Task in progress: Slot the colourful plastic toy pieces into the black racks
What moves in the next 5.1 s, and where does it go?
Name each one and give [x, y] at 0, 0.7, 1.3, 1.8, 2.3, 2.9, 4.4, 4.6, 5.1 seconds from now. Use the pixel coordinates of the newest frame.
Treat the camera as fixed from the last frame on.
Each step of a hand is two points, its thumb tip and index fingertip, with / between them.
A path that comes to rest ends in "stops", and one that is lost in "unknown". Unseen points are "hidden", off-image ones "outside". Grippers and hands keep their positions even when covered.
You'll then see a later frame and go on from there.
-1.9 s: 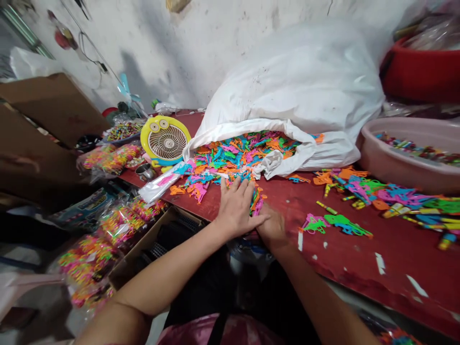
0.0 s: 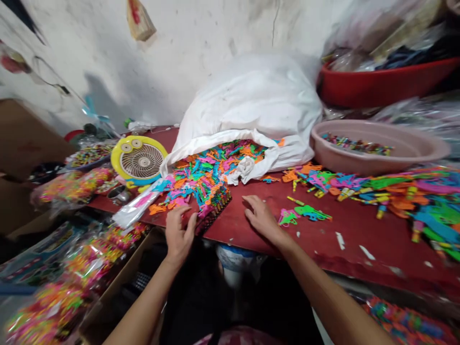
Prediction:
black rack filled with colourful toy pieces: [212, 208] [241, 213] [251, 217] [259, 217] [256, 219] [250, 222] [261, 218] [252, 219] [235, 221]
green and blue plastic toy pieces: [310, 212] [322, 208] [332, 204] [324, 205] [301, 208] [268, 214] hidden [252, 213] [238, 219]
left hand: [199, 216]/[196, 208] [262, 249]/[255, 234] [248, 207]/[245, 188] [267, 207]/[247, 191] [267, 206]/[255, 184] [267, 201]/[254, 184] [267, 219]/[271, 203] [254, 220]/[261, 208] [225, 229]/[232, 212]
right hand: [250, 209]/[242, 198] [313, 216]/[305, 213] [311, 213]/[315, 213] [343, 220]/[337, 217] unknown

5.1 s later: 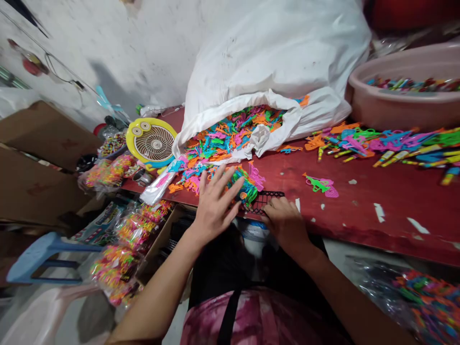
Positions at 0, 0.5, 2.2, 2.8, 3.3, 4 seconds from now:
black rack filled with colourful toy pieces: [248, 196] [239, 198] hidden [225, 183] [226, 181] [226, 179]
left hand: [237, 203]/[243, 186] [243, 210]/[241, 213] unknown
right hand: [262, 214]/[266, 218] [257, 218]/[257, 223] [249, 205]/[242, 202] [232, 192]/[235, 194] [234, 193]/[235, 194] [230, 191]/[232, 194]

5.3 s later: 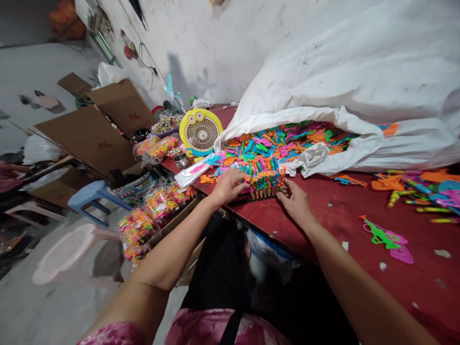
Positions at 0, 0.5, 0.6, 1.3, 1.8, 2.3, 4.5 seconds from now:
black rack filled with colourful toy pieces: [259, 187] [259, 183] [258, 183] [258, 182] [270, 197] [300, 213] [308, 220]
left hand: [252, 184]/[253, 180] [251, 195]/[251, 196] [250, 193]/[252, 196] [243, 196]/[245, 191] [281, 235]/[273, 218] [310, 267]/[323, 262] [320, 223]/[316, 181]
right hand: [277, 192]/[278, 179] [279, 192]/[282, 185] [279, 192]/[283, 186] [278, 192]/[283, 185] [300, 211]/[305, 201] [331, 235]/[330, 224] unknown

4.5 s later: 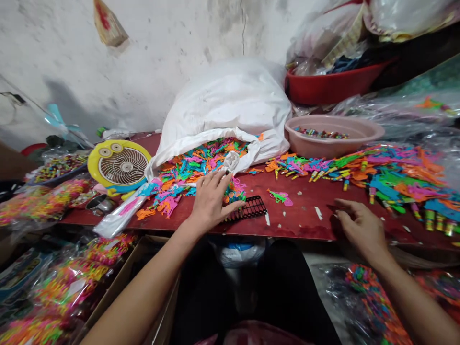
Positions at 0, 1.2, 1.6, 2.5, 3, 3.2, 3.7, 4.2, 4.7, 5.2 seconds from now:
black rack filled with colourful toy pieces: [237, 204] [230, 199] [228, 202] [223, 208] [214, 207] [213, 204] [214, 199] [221, 199] [218, 197] [216, 198]
left hand: [243, 202]/[232, 176] [231, 188]/[230, 181] [231, 191]/[230, 182] [218, 210]/[224, 190] [219, 229]/[210, 220] [217, 220]/[206, 209] [208, 213]/[209, 195] [205, 213]/[215, 196] [198, 212]/[204, 203] [201, 215]/[206, 205]

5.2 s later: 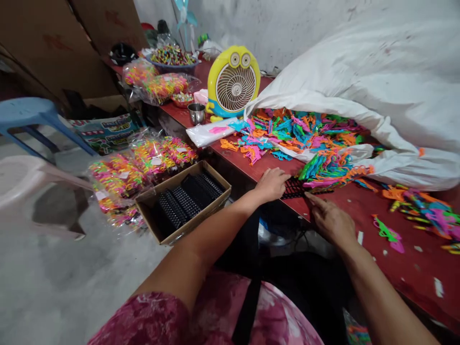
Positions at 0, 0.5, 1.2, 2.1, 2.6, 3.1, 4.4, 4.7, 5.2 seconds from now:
black rack filled with colourful toy pieces: [310, 180] [313, 180] [320, 176] [335, 181] [332, 180] [327, 184] [336, 188] stops
left hand: [283, 184]/[290, 177] [282, 186]/[293, 182] [293, 190]/[293, 184] [333, 176]/[327, 175] [308, 174]/[305, 166] [314, 215]/[311, 197] [337, 232]/[321, 204] [342, 235]/[325, 206] [339, 234]/[325, 207]
right hand: [312, 205]/[308, 194] [312, 206]/[307, 194] [314, 203]/[305, 193] [314, 203]/[305, 192] [323, 199]/[314, 197] [332, 194]/[325, 197] [354, 200]/[351, 195] [351, 198]/[352, 195] [352, 196]/[351, 194]

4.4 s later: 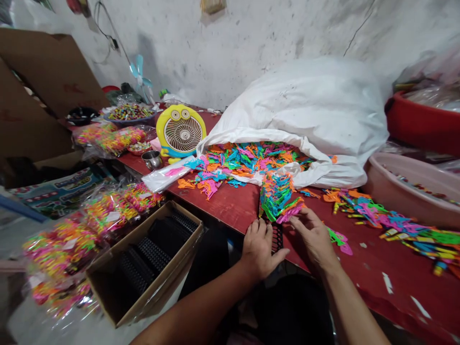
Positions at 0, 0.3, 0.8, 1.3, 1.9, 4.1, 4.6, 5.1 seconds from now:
black rack filled with colourful toy pieces: [275, 209] [276, 208] [277, 209] [279, 211] [282, 217] [281, 193] [281, 193] [277, 208]
left hand: [290, 251]/[273, 225] [295, 253]/[276, 226] [292, 253]/[277, 227] [281, 238]/[275, 226] [287, 210]/[280, 199] unknown
right hand: [290, 217]/[291, 211] [287, 216]/[291, 211] [288, 213]/[290, 210] [290, 216]/[289, 210] [321, 237]/[316, 230] unknown

